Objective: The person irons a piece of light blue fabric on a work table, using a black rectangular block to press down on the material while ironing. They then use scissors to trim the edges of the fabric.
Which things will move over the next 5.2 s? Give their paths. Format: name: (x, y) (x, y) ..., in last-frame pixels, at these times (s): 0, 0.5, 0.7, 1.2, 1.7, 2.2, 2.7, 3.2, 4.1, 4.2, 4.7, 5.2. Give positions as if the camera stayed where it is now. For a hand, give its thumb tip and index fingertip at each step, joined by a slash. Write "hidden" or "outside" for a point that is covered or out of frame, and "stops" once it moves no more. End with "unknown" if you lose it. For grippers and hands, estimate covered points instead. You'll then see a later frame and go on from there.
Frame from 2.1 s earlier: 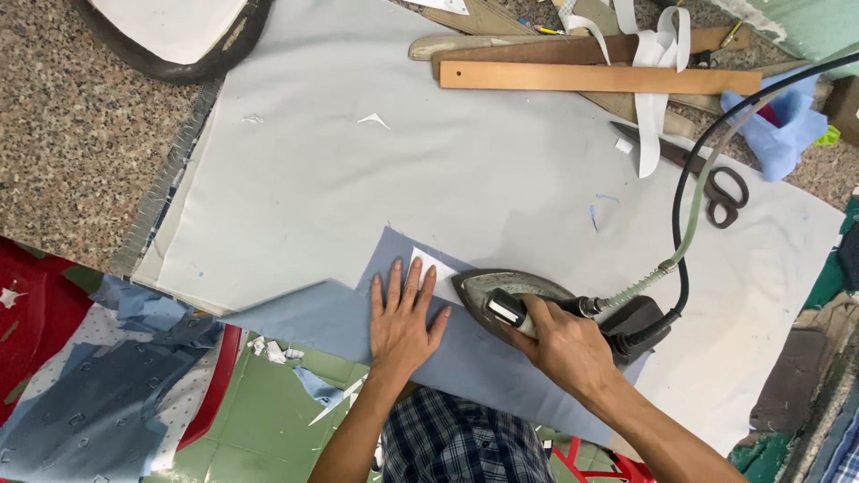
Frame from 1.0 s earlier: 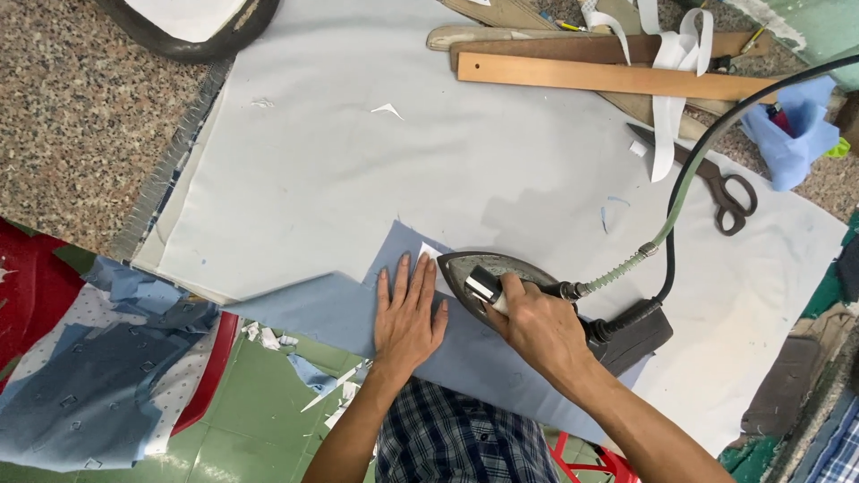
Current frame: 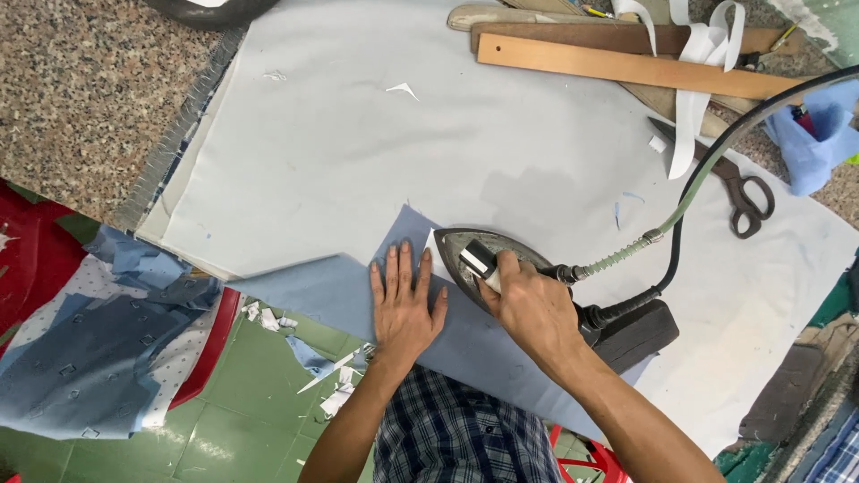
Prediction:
steam iron: (499, 272) (500, 277) (497, 289) (462, 254) (454, 267) (458, 277) (460, 282) (452, 265) (445, 289) (446, 287) (447, 282) (454, 282)
left hand: (446, 286)/(429, 249) (444, 286)/(427, 251) (444, 287)/(425, 251) (416, 290)/(392, 257) (511, 306)/(425, 301) (450, 308)/(395, 293) (426, 300)/(377, 289) (429, 305)/(379, 290) (384, 298)/(340, 268) (383, 298)/(340, 269) (385, 314)/(351, 286) (622, 400)/(623, 342)
right hand: (484, 286)/(504, 269) (480, 289)/(503, 273) (482, 302)/(504, 282) (444, 263)/(465, 242) (428, 255)/(427, 214) (418, 262)/(444, 245) (419, 270)/(447, 251) (419, 245)/(449, 238) (423, 256)/(453, 261) (424, 252)/(453, 259) (426, 249)/(452, 252) (433, 252)/(452, 249)

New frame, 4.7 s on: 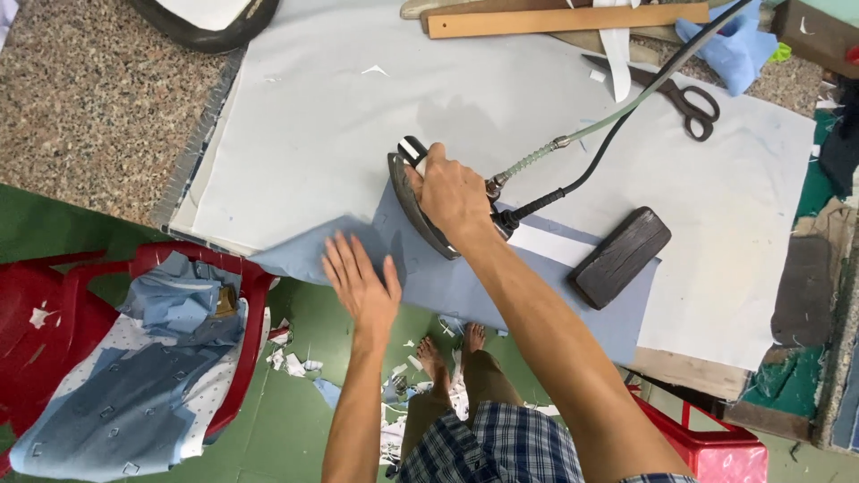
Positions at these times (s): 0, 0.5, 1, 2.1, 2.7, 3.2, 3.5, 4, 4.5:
steam iron: (435, 203) (440, 199) (435, 200) (427, 196) (430, 197) (429, 199) (433, 191) (433, 182) (430, 170)
black rectangular block: (620, 256) (628, 253) (543, 324) (321, 180) (323, 178) (309, 192) (373, 271) (405, 276) (406, 275)
left hand: (389, 258)/(354, 236) (630, 299)/(615, 244) (514, 350)/(526, 316) (369, 149)/(357, 115) (356, 189)/(328, 133) (332, 201)/(310, 159) (400, 278)/(379, 245) (427, 277)/(402, 251) (427, 276)/(402, 248)
right hand: (410, 172)/(434, 176) (416, 170)/(434, 173) (403, 173)/(434, 175) (406, 167)/(431, 180) (405, 166)/(433, 181) (405, 169)/(434, 178) (399, 187)/(426, 175) (400, 183)/(418, 167) (395, 176)/(412, 160)

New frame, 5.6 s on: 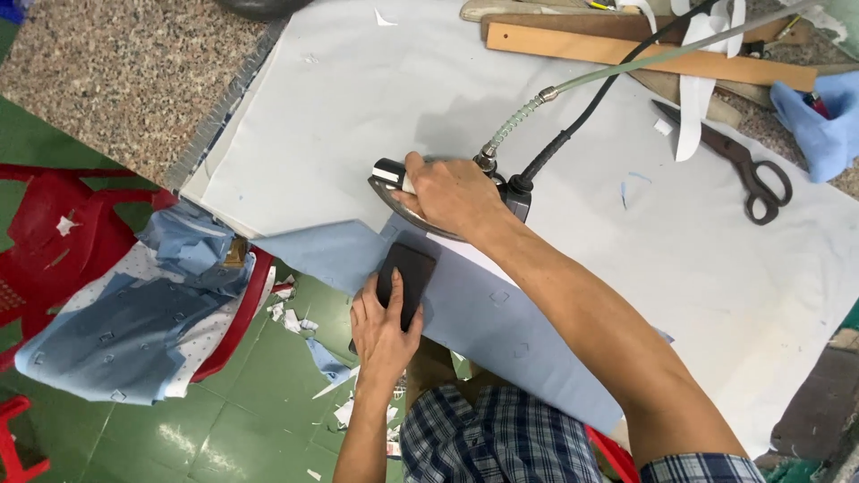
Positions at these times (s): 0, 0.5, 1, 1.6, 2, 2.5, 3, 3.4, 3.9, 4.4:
steam iron: (440, 201) (444, 204) (547, 291) (617, 330) (558, 299) (561, 307) (685, 393) (820, 427) (838, 421) (845, 422)
black rectangular block: (397, 293) (374, 276) (408, 215) (466, 244) (394, 199) (428, 221) (569, 310) (722, 350) (787, 352) (790, 352)
left hand: (417, 305)/(398, 271) (394, 292)/(378, 257) (409, 246)/(452, 205) (465, 280)/(514, 242) (393, 236)/(438, 190) (430, 258)/(473, 218) (586, 350)/(627, 315) (759, 401)/(779, 367) (805, 391)/(822, 354) (633, 391)/(606, 352)
right hand: (401, 196)/(422, 181) (406, 200)/(432, 185) (522, 293)/(547, 285) (609, 340)/(628, 331) (537, 308)/(560, 299) (545, 312)/(568, 307) (707, 402)/(718, 396) outside outside (731, 209)/(735, 183)

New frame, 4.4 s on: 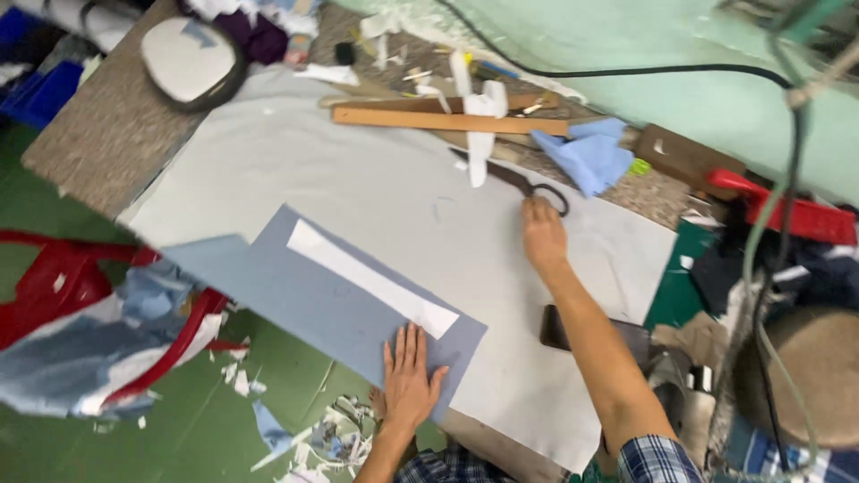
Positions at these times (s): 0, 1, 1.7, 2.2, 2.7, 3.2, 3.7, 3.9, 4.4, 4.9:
large dark scissors: (521, 182) (543, 356) (525, 407) (512, 398) (484, 381) (480, 378) (452, 357) (450, 356) (426, 337) (409, 325)
left hand: (446, 365)/(420, 329) (443, 368)/(412, 341) (445, 378)/(409, 356) (446, 376)/(409, 355) (447, 376)/(408, 355) (446, 377)/(407, 356) (449, 376)/(410, 355) (450, 376)/(411, 355) (391, 333)/(350, 317) (385, 329)/(346, 313)
right hand: (533, 219)/(528, 197) (561, 395)/(560, 378) (555, 435)/(553, 439) (535, 430)/(543, 435) (505, 408)/(508, 413) (500, 404)/(511, 410) (467, 377)/(483, 391) (466, 377)/(483, 389) (443, 351)/(463, 372) (425, 349)/(444, 357)

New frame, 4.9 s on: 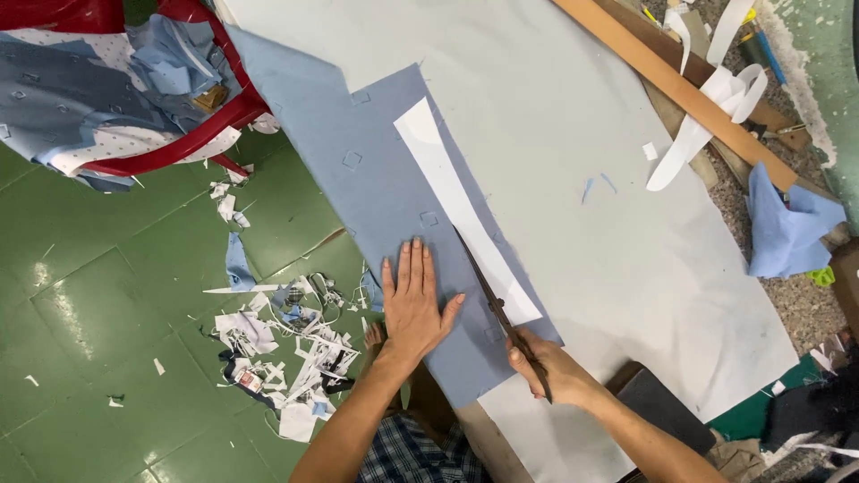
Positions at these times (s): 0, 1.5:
large dark scissors: (499, 310) (462, 236)
left hand: (463, 294)/(426, 247) (413, 199)/(380, 150)
right hand: (507, 349)/(508, 358) (469, 267)/(465, 283)

